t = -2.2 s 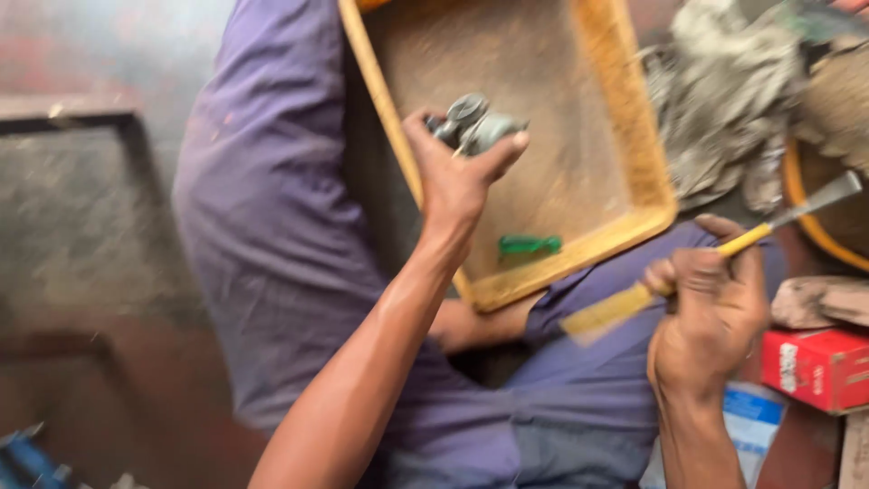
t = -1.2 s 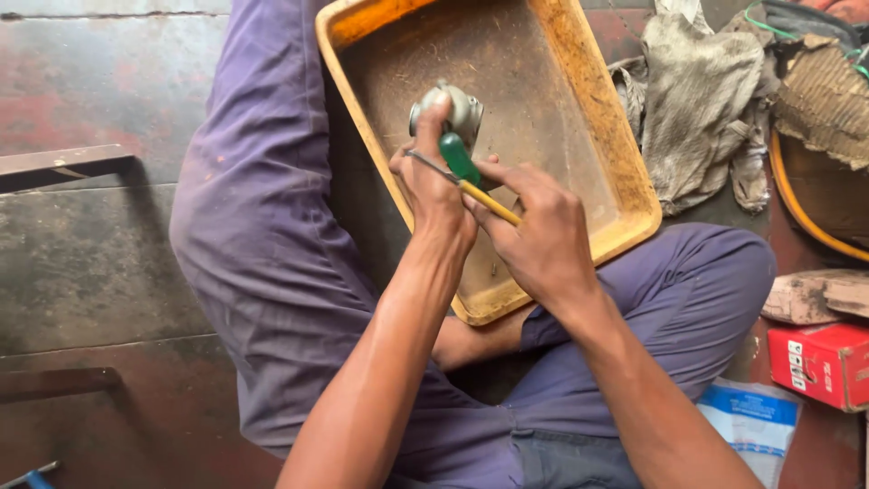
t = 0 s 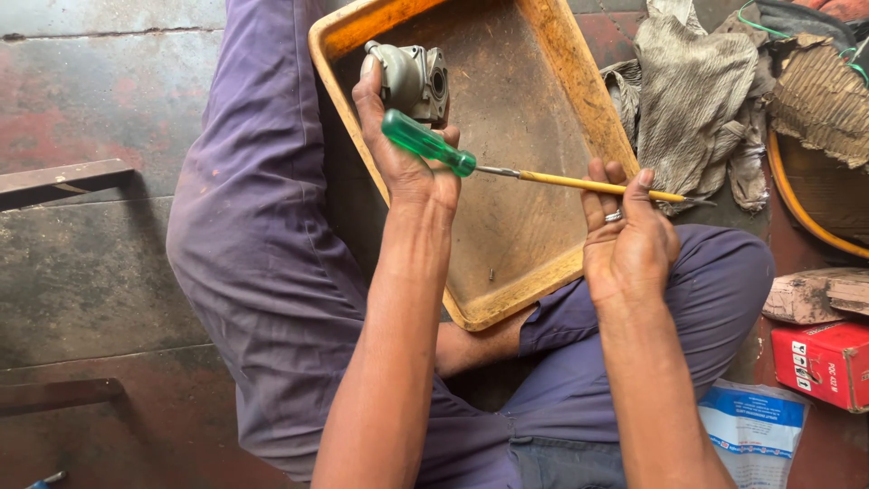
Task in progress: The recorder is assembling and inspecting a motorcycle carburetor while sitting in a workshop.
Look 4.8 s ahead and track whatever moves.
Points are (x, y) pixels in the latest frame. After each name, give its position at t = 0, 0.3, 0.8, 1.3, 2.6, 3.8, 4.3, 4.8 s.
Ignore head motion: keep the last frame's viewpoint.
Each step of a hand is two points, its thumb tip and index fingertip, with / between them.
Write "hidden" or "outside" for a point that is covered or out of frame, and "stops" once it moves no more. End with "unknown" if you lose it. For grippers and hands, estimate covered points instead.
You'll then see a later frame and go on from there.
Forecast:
grey metal carburetor: (410, 82) (401, 80) (407, 84) (428, 96) (450, 158) (463, 163) stops
yellow screwdriver shaft: (595, 186) (570, 188) (586, 179) (667, 168) (582, 165) (601, 184) (599, 182) (608, 182)
green screwdriver handle: (426, 143) (413, 138) (444, 141) (459, 164) (428, 253) (782, 206) (771, 201) (775, 212)
left hand: (366, 73)/(391, 66) (359, 80)/(387, 72) (373, 84)/(391, 63) (422, 83)/(398, 102) (487, 156)/(418, 146) (498, 168)/(433, 154) (509, 177)/(435, 154) (504, 171)/(437, 152)
right hand: (645, 176)/(628, 174) (619, 186)/(617, 178) (641, 176)/(634, 174) (670, 156)/(685, 137) (583, 174)/(577, 158) (602, 179)/(642, 178) (597, 179)/(634, 173) (599, 183)/(647, 179)

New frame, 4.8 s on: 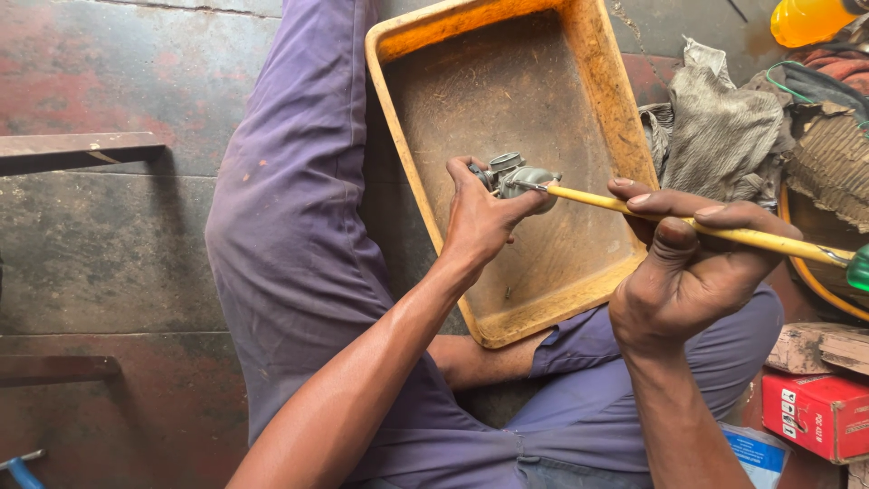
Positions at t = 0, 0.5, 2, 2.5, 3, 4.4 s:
grey metal carburetor: (515, 179) (516, 180) (510, 182) (511, 185) (510, 183) (505, 160)
yellow screwdriver shaft: (675, 219) (676, 218) (666, 176) (666, 170) (658, 176) (577, 224)
green screwdriver handle: (860, 269) (862, 256) (861, 163) (860, 149) (849, 165) (540, 148)
left hand: (551, 194)/(482, 166) (553, 197)/(484, 167) (554, 199)/(485, 162) (553, 199)/(484, 164) (549, 198)/(483, 163) (520, 155)/(476, 119)
right hand: (671, 219)/(711, 220) (676, 214)/(709, 215) (681, 154)/(718, 133) (670, 156)/(711, 151) (662, 160)/(690, 139) (563, 238)/(567, 221)

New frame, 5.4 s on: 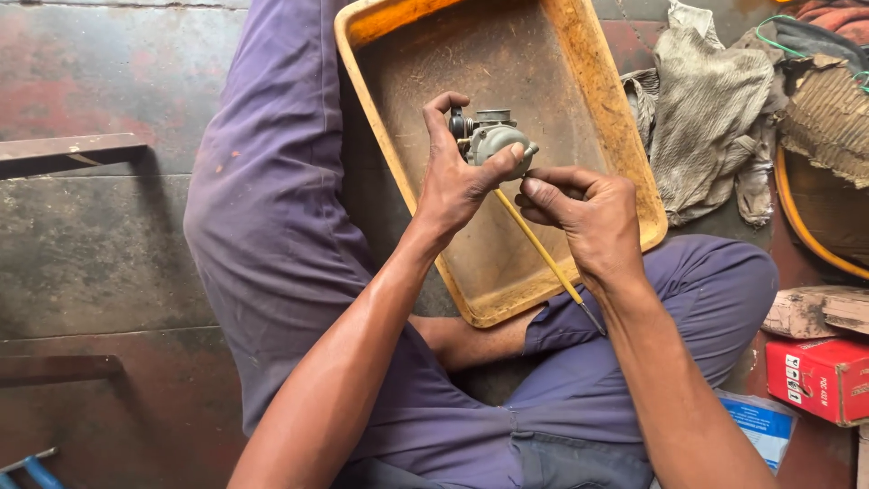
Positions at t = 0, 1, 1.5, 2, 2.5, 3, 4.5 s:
grey metal carburetor: (492, 143) (495, 147) (468, 142) (464, 142) (470, 142) (471, 142) (486, 155)
yellow screwdriver shaft: (546, 255) (546, 255) (535, 255) (695, 127) (672, 126) (653, 119) (650, 121)
green screwdriver handle: hidden hidden (474, 182) (535, 162) (638, 129) (852, 60) (845, 42)
left hand: (520, 153)/(460, 97) (512, 148)/(469, 118) (488, 128)/(440, 115) (483, 125)/(433, 111) (492, 129)/(438, 110) (494, 132)/(441, 112) (510, 146)/(458, 119)
right hand: (534, 185)/(530, 173) (529, 178)/(530, 165) (512, 224)/(506, 213) (739, 114)/(772, 99) (686, 119)/(719, 112) (665, 109)/(698, 89) (652, 114)/(679, 100)

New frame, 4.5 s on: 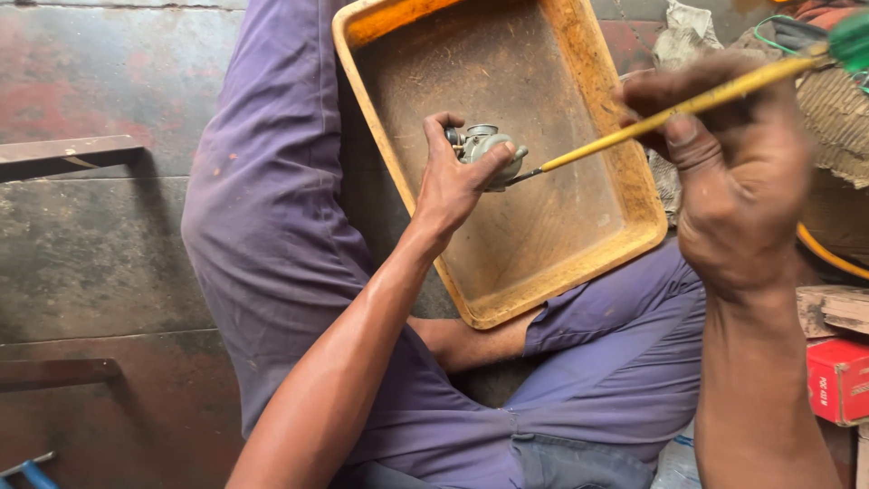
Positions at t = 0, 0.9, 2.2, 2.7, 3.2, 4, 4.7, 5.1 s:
grey metal carburetor: (487, 155) (490, 158) (504, 159) (488, 149) (483, 139) (472, 143) (488, 127) (487, 127)
yellow screwdriver shaft: (654, 122) (658, 139) hidden (573, 88) (601, 42) (584, 167) (536, 255) (533, 254)
green screwdriver handle: (851, 42) (854, 74) hidden (624, 5) (630, 128) (641, 334) (618, 401) (611, 399)
left hand: (512, 146)/(459, 119) (515, 154)/(462, 122) (524, 153)/(488, 128) (522, 163)/(457, 102) (495, 180)/(482, 102) (479, 186)/(474, 107) (520, 163)/(468, 93) (516, 163)/(475, 90)
right hand: (656, 115)/(684, 100) (636, 127)/(705, 88) unknown

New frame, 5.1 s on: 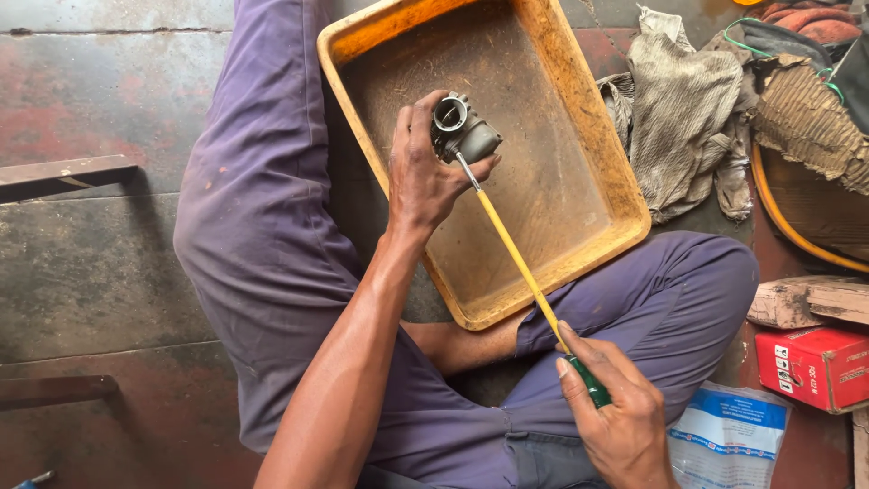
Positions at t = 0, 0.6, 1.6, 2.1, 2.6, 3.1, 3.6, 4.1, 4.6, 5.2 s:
grey metal carburetor: (463, 130) (458, 134) (466, 147) (456, 135) (415, 131) (410, 130) (410, 129) (414, 118) (425, 112) (444, 109)
yellow screwdriver shaft: (512, 249) (519, 243) (541, 244) (585, 224) (488, 248) (481, 231) (483, 226) (499, 226) (506, 234) (511, 244)
green screwdriver handle: (589, 382) (612, 373) (639, 356) (620, 359) (557, 383) (542, 364) (545, 355) (578, 362) (585, 393) (566, 421)
left hand: (494, 164)/(449, 96) (493, 165)/(445, 101) (474, 191)/(461, 117) (482, 144)/(442, 108) (435, 104)/(398, 109) (424, 99)/(394, 110) (423, 98)/(391, 110) (439, 101)/(394, 101) (451, 100)/(407, 94) (471, 103)/(427, 88)
right hand: (562, 365)/(566, 325) (586, 360)/(582, 318) (603, 344)/(605, 308) (593, 354)/(604, 311) (528, 366)/(533, 328) (518, 349)/(523, 312) (527, 343)/(529, 310) (543, 346)/(552, 309) (569, 366)/(549, 330) (547, 385)/(542, 342)

